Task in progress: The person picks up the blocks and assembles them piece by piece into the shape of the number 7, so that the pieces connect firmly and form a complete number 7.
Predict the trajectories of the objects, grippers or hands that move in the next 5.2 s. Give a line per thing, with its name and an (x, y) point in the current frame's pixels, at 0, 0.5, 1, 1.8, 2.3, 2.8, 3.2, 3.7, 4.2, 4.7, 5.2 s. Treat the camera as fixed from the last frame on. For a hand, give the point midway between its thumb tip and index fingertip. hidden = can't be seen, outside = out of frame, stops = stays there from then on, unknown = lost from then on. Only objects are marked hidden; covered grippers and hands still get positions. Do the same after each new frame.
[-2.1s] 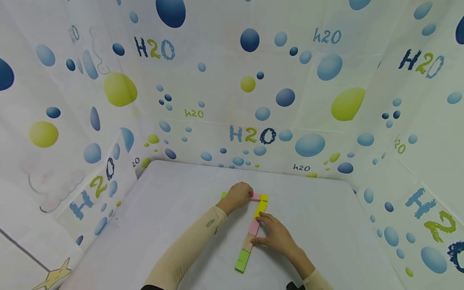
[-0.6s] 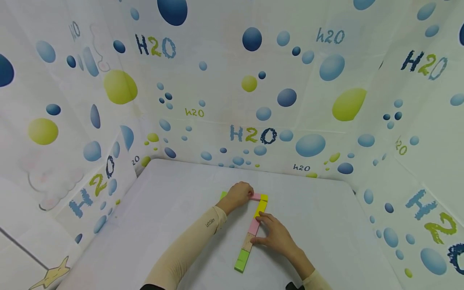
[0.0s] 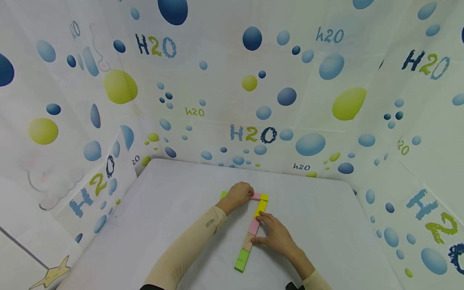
green rectangular block: (223, 194) (223, 194) (223, 194) (223, 194) (225, 195) (226, 194) (228, 194) (228, 194) (229, 194) (231, 194) (233, 194)
left hand: (246, 195) (246, 193) (239, 192) (221, 192) (219, 194) (220, 195) (221, 194) (222, 194) (223, 194) (225, 194) (227, 194)

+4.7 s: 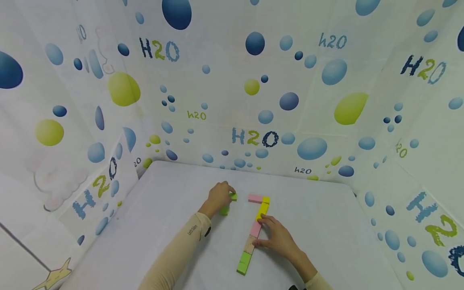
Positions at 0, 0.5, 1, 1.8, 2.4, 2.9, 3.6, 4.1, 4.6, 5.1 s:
green rectangular block: (233, 197) (235, 197) (237, 197) (238, 197) (240, 198) (241, 198) stops
left hand: (227, 196) (229, 197) (231, 197) (232, 197) (234, 197) (235, 196) stops

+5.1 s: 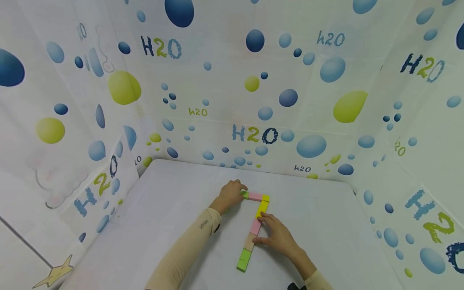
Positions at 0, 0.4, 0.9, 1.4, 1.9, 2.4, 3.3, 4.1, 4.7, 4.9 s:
green rectangular block: (225, 210) (225, 210) (225, 210) (225, 210) (224, 206) (224, 205) (224, 199) (225, 194) stops
left hand: (239, 194) (238, 193) (231, 192) (224, 203) (218, 207) (217, 206) (218, 200) (219, 194) stops

